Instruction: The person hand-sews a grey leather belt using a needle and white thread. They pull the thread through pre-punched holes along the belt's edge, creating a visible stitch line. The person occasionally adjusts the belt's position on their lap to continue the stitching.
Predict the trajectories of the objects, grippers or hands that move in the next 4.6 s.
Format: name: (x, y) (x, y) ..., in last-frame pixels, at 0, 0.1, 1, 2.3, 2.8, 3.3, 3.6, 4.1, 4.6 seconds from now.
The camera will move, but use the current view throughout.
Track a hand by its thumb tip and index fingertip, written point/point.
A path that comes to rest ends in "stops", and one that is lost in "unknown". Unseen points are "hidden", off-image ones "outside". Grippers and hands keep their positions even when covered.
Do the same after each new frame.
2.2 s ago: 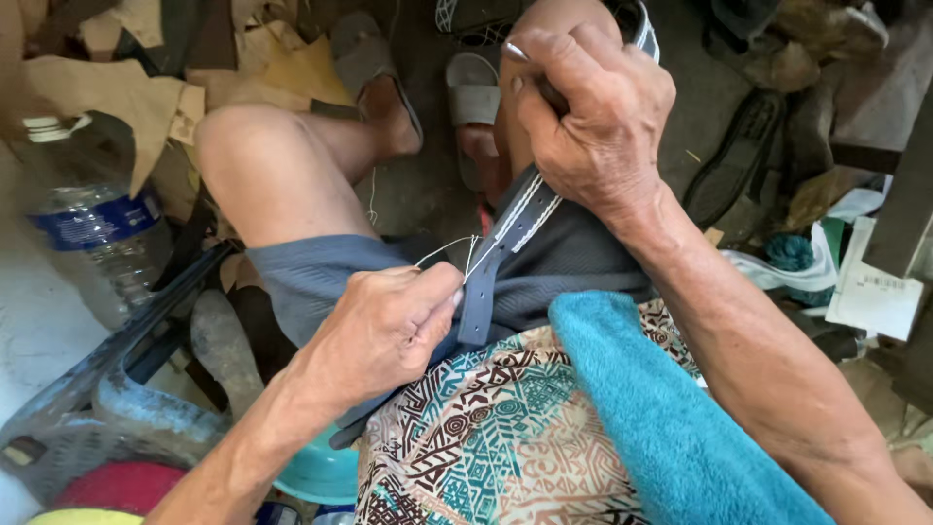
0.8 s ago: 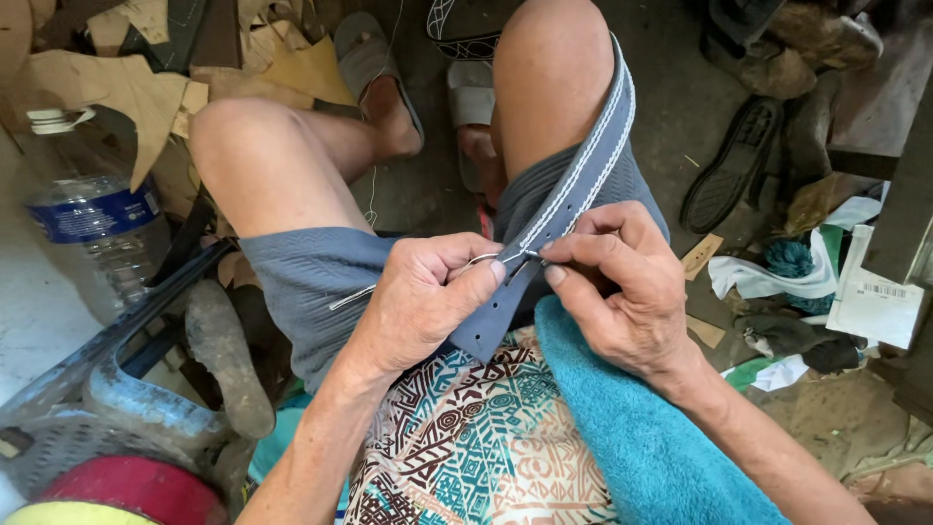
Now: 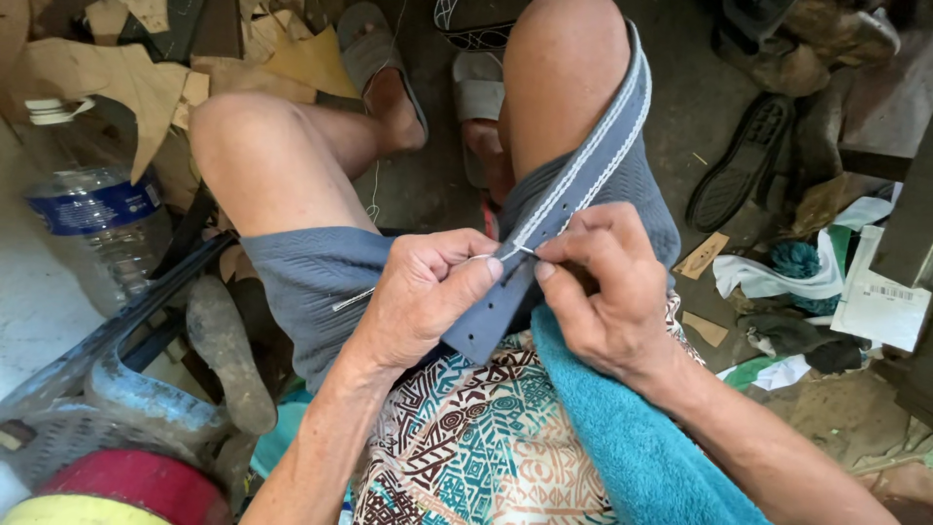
needle with white thread: (507, 252) (505, 252) (485, 264) (452, 238) (461, 265) (509, 247) (507, 250) (514, 246) (579, 235)
left hand: (502, 266)/(509, 279) (504, 265)/(509, 283) (470, 283)/(473, 285) (482, 258)/(485, 264) (422, 276)/(429, 281) (500, 242)/(506, 237) (487, 271)/(499, 256) (498, 271)/(501, 267) (477, 267)/(535, 219)
right hand: (547, 261)/(546, 248) (543, 259)/(544, 251) (539, 256)/(546, 243) (534, 250)/(530, 240) (533, 250)/(531, 242) (533, 251)/(529, 243) (537, 254)/(527, 242) (546, 265)/(525, 239) (629, 243)/(624, 225)

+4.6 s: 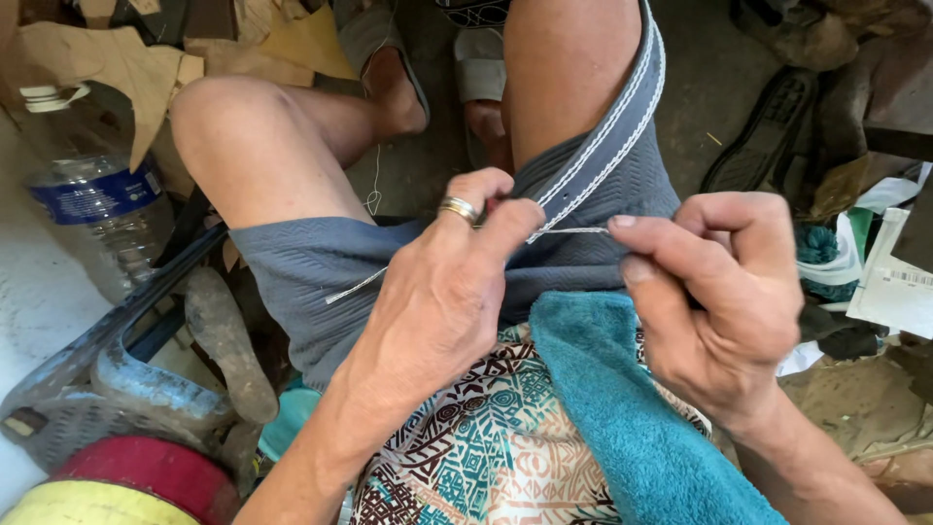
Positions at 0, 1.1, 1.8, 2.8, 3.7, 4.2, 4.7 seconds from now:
grey leather belt: (598, 160) (606, 160) (588, 143) (609, 153) (610, 152) (607, 150) (617, 148)
needle with white thread: (580, 230) (579, 245) (479, 236) (553, 232) (561, 238) (554, 235) (529, 255)
left hand: (472, 264)/(532, 213) (499, 225)/(520, 208) (400, 265)/(414, 261) (522, 243)/(532, 241) (536, 246)/(543, 248) (529, 243)/(535, 248) (505, 269)/(502, 285)
right hand: (633, 239)/(628, 220) (597, 255)/(602, 233) (555, 229)/(535, 204) (582, 241)/(570, 229) (581, 239)/(585, 233) (577, 234)/(573, 228) (563, 239)/(562, 238)

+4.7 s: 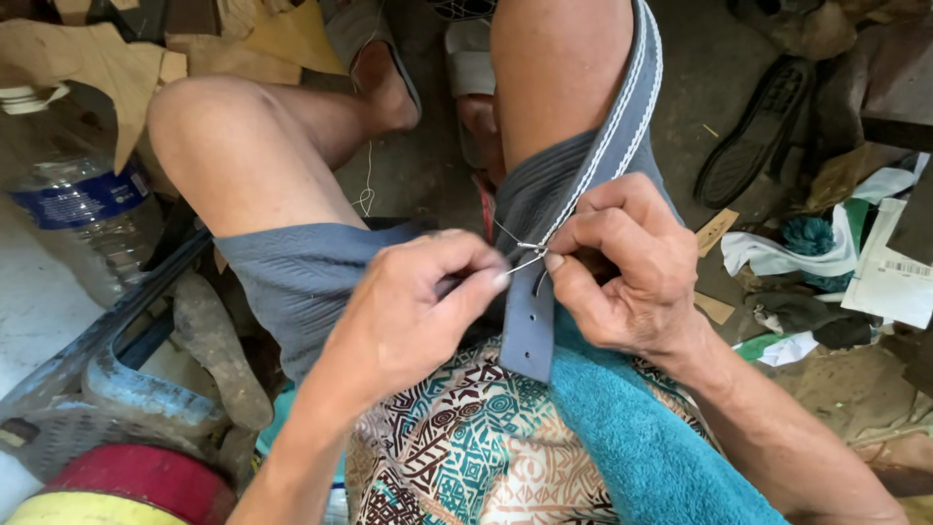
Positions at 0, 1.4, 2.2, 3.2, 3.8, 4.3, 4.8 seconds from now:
needle with white thread: (522, 262) (515, 259) (528, 254) (590, 248) (579, 228) (558, 227) (536, 222)
left hand: (498, 278)/(496, 293) (489, 262)/(521, 234) (506, 266)/(535, 240) (515, 251)/(549, 247) (517, 228)/(525, 218) (511, 225)/(516, 213) (523, 229)/(517, 230)
right hand: (557, 246)/(557, 244) (549, 251)/(549, 243) (565, 263)/(557, 237) (654, 267)/(639, 226) (598, 254)/(594, 230) (591, 249)/(581, 228) (575, 236)/(564, 217)

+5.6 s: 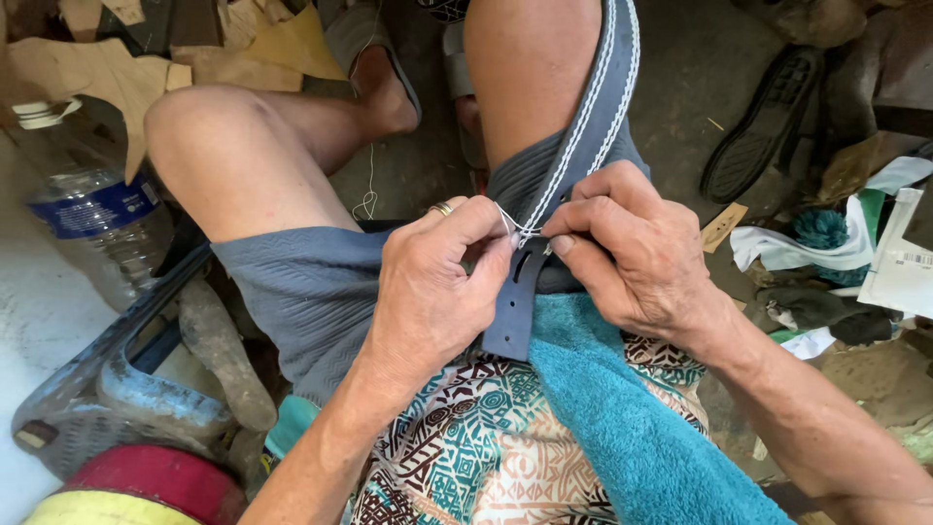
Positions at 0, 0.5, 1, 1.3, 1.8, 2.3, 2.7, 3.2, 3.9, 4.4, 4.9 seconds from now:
needle with white thread: (522, 229) (510, 226) (486, 231) (490, 241) (507, 252) (453, 255) (463, 267) (459, 285) (495, 229) (495, 238) (508, 237)
left hand: (500, 236)/(490, 255) (497, 232)/(490, 245) (485, 239)/(485, 237) (417, 269)/(418, 269) (502, 242)/(487, 236) (424, 257)/(411, 267) (434, 252)/(448, 233) (430, 313)/(423, 324) (479, 226)/(487, 215) (470, 244)/(496, 222) (502, 253)/(509, 230)
right hand: (562, 233)/(550, 225) (548, 232)/(535, 218) (530, 231)/(528, 216) (531, 235)/(530, 212) (534, 234)/(548, 199) (536, 237)/(547, 201) (534, 234)/(539, 207) (533, 231)/(539, 205) (532, 231)/(538, 215) (530, 232)/(530, 211) (566, 246)/(541, 218)

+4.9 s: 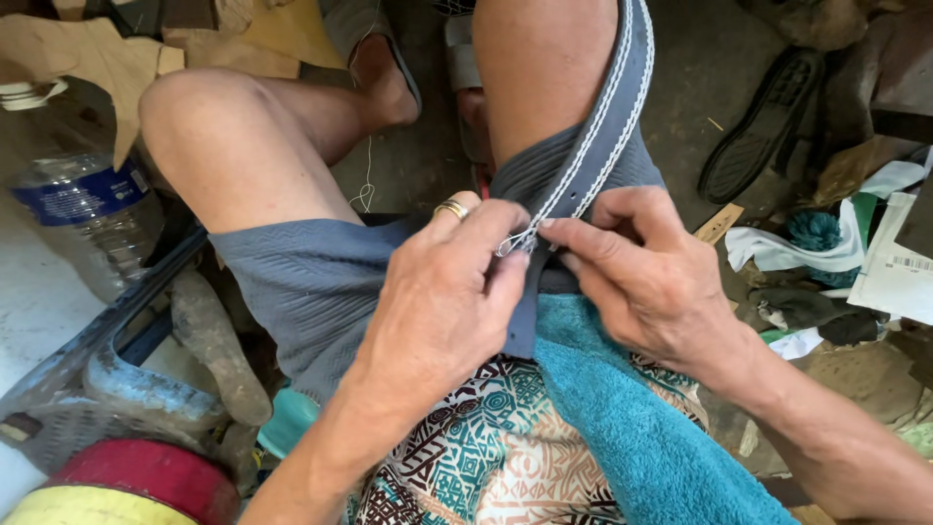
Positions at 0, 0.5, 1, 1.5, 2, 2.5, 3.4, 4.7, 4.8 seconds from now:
needle with white thread: (519, 238) (650, 155) (670, 141) (559, 193) (545, 210) (545, 209) (539, 205) (507, 221) (500, 234)
left hand: (514, 255)/(522, 232) (519, 265)/(531, 220) (517, 256)/(592, 215) (522, 251)/(506, 228) (521, 245)/(488, 225) (518, 244)/(502, 236) (517, 239)/(521, 203) (490, 240)/(485, 244) (482, 250)/(476, 247)
right hand: (576, 248)/(552, 219) (699, 173)/(704, 130) (722, 161)/(726, 115) (607, 214)/(608, 192) (579, 226)/(582, 212) (581, 221)/(577, 210) (575, 214)/(570, 204) (545, 208)/(546, 195) (545, 208)/(546, 197)

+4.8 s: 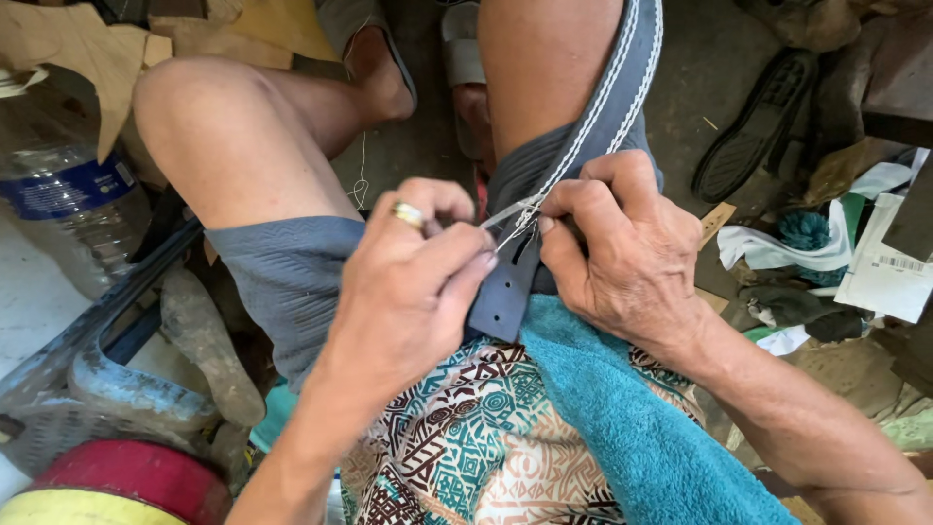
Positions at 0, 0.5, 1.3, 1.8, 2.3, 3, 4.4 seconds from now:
needle with white thread: (507, 235) (519, 267) (513, 226) (520, 219) (527, 221) (579, 202) (597, 176)
left hand: (488, 250)/(482, 247) (494, 287)/(493, 300) (499, 209)/(515, 198) (500, 212)/(507, 211) (503, 232)/(515, 219) (534, 254)/(532, 228) (546, 249)/(575, 226)
right hand: (551, 208)/(553, 197) (565, 223)/(571, 209) (550, 227)/(560, 200) (547, 222)/(554, 195) (561, 222)/(553, 200) (639, 208)/(628, 180) outside/(859, 80)

